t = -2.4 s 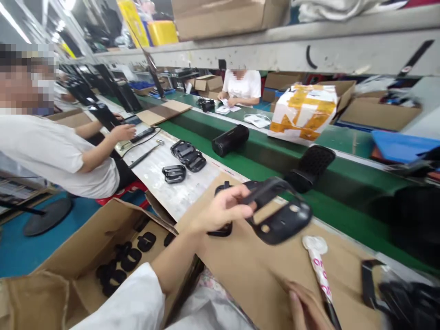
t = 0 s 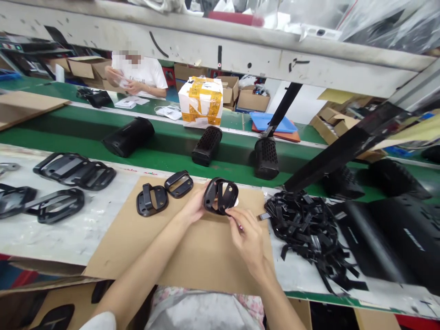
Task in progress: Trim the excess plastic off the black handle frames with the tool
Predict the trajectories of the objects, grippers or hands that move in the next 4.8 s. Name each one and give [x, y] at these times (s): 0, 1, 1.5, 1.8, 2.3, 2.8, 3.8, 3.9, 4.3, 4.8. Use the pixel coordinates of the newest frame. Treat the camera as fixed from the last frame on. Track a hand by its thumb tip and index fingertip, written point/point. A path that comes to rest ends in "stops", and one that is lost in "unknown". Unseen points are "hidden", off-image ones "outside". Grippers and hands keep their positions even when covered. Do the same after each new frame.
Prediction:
black plastic handle frame: [221, 196] [221, 208] [225, 210] [229, 215] [239, 210] [242, 204] [220, 204] [222, 204] [222, 205] [221, 208]
hammer with white-wrapped head: [239, 230] [239, 230] [239, 230] [239, 230] [239, 230] [239, 230] [246, 235] [245, 236] [239, 237] [255, 228]
black plastic strip: [220, 196] [214, 209] hidden hidden hidden hidden hidden hidden hidden hidden
left hand: [215, 182]/[220, 185] [219, 191]/[222, 196] [221, 192]/[221, 202] [223, 194]/[223, 206] [225, 194]/[228, 209] [225, 199]/[225, 211] [217, 193]/[212, 205] [219, 194]/[213, 205] [220, 194]/[213, 207] [214, 190]/[206, 203]
right hand: [233, 218]/[225, 214] [222, 228]/[213, 223] [218, 215]/[232, 192] [224, 219]/[234, 195] [237, 211]/[245, 190] [243, 203]/[254, 182] [248, 237]/[244, 244] [248, 237]/[243, 247] [243, 243]/[239, 248] [249, 243]/[251, 242]

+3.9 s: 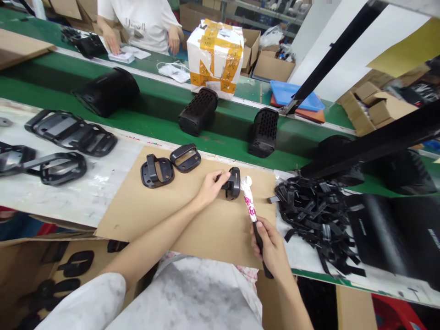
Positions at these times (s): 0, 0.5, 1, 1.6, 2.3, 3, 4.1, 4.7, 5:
black plastic handle frame: [232, 183] [230, 184] [228, 188] [240, 194] [230, 183] [228, 183] [224, 195] [246, 202] [241, 204]
hammer with white-wrapped head: [254, 217] [246, 217] [265, 211] [256, 199] [254, 213] [250, 214] [241, 196] stops
left hand: [230, 172]/[222, 184] [232, 173]/[222, 185] [225, 167]/[214, 180] [237, 180]/[236, 186] [231, 173]/[222, 185] [231, 171]/[224, 184] [214, 168]/[208, 181] [231, 178]/[233, 201] [241, 182]/[229, 199]
right hand: [257, 219]/[249, 226] [251, 224]/[245, 226] [257, 224]/[258, 223] [244, 208]/[245, 212] [252, 218]/[244, 214] [250, 216]/[244, 215] [236, 205]/[232, 190] [252, 188]/[247, 182] [251, 191]/[249, 184]

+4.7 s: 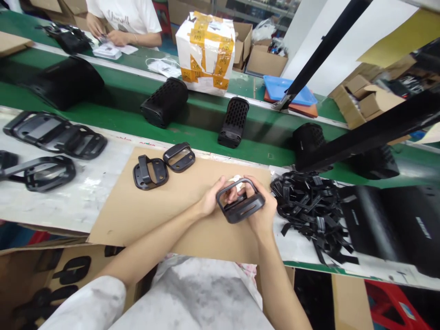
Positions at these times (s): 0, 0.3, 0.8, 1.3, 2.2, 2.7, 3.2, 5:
black plastic handle frame: [240, 200] [240, 200] [96, 175] outside hidden hidden outside outside
black plastic handle frame: [151, 172] [151, 172] [151, 172] [151, 172] [149, 186] [201, 181] [221, 179] [255, 187]
black plastic strip: hidden hidden hidden hidden [271, 197] [274, 182] [227, 178] hidden
left hand: [226, 176]/[229, 198] [236, 179]/[225, 197] [86, 179]/[88, 182] outside [154, 186]/[155, 169] [210, 165]/[208, 165] [220, 169]/[222, 170] [235, 180]/[237, 190]
right hand: [247, 185]/[242, 179] [246, 189]/[244, 181] [223, 223]/[220, 219] [225, 220]/[222, 218] [266, 198]/[265, 195] [296, 187]/[287, 188] [232, 201]/[225, 197] [252, 187]/[267, 166]

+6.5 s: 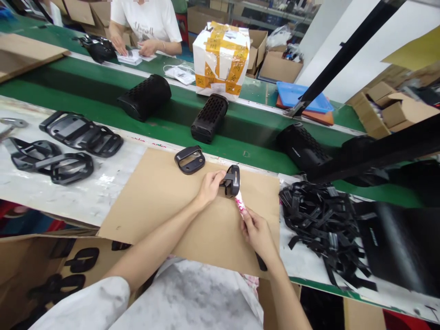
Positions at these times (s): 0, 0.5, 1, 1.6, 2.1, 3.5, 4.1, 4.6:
black plastic handle frame: [231, 181] [232, 180] [233, 182] [221, 186] [237, 186] [236, 186] [237, 186] [224, 187]
hammer with white-wrapped head: [246, 218] [247, 216] [246, 223] [261, 213] [257, 207] [256, 223] [260, 216] [262, 213]
left hand: [224, 171]/[219, 183] [223, 170]/[220, 183] [224, 171]/[223, 183] [211, 162]/[209, 183] [225, 168]/[235, 179] [236, 179]/[225, 190] [237, 179]/[225, 189] [213, 160]/[209, 179]
right hand: [246, 209]/[244, 222] [247, 208]/[245, 220] [246, 209]/[244, 220] [245, 220]/[249, 216] [244, 207]/[246, 208] [255, 215]/[247, 212] [256, 213]/[249, 209] [259, 210]/[257, 201]

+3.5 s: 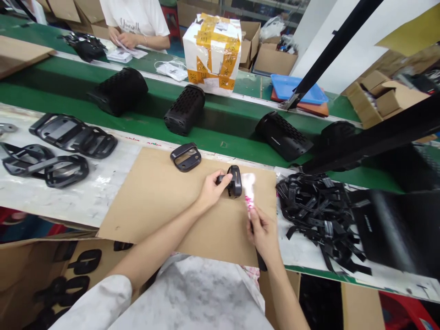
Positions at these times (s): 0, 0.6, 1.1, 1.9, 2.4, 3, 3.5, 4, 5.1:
black plastic handle frame: [232, 182] [234, 181] [221, 183] [219, 191] [236, 188] [233, 186] outside [15, 144] [15, 144]
black plastic handle frame: [186, 157] [186, 157] [186, 157] [186, 157] [186, 157] [186, 157] [186, 157] [186, 157] [194, 166]
hammer with white-wrapped head: [252, 215] [257, 209] [259, 206] [255, 203] stops
left hand: [232, 174]/[222, 185] [232, 174]/[222, 185] [208, 156]/[205, 176] [209, 169]/[205, 180] [221, 173]/[231, 177] [222, 167]/[217, 183] outside outside [188, 157]/[185, 160]
right hand: [252, 208]/[244, 207] [253, 206]/[246, 203] [256, 204]/[254, 195] [231, 204]/[234, 185] [240, 175]/[242, 170] [232, 179]/[229, 178] [225, 183]/[226, 183] [225, 182]/[224, 182] [300, 205]/[298, 205]

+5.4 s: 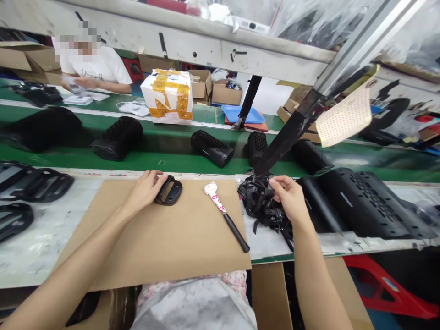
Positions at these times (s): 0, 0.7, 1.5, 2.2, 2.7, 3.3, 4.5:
black plastic handle frame: [168, 191] [192, 176] [195, 183] [198, 190] [198, 193] [207, 188] [198, 192]
black plastic strip: [271, 182] [190, 170] hidden hidden hidden hidden hidden
left hand: [167, 176]/[164, 178] [193, 173]/[193, 173] unknown
right hand: [269, 179]/[272, 182] [198, 185]/[191, 183] [203, 191]/[209, 175] [194, 196]/[203, 174] [196, 197]/[202, 175] [206, 191]/[214, 173] [192, 198]/[200, 175]

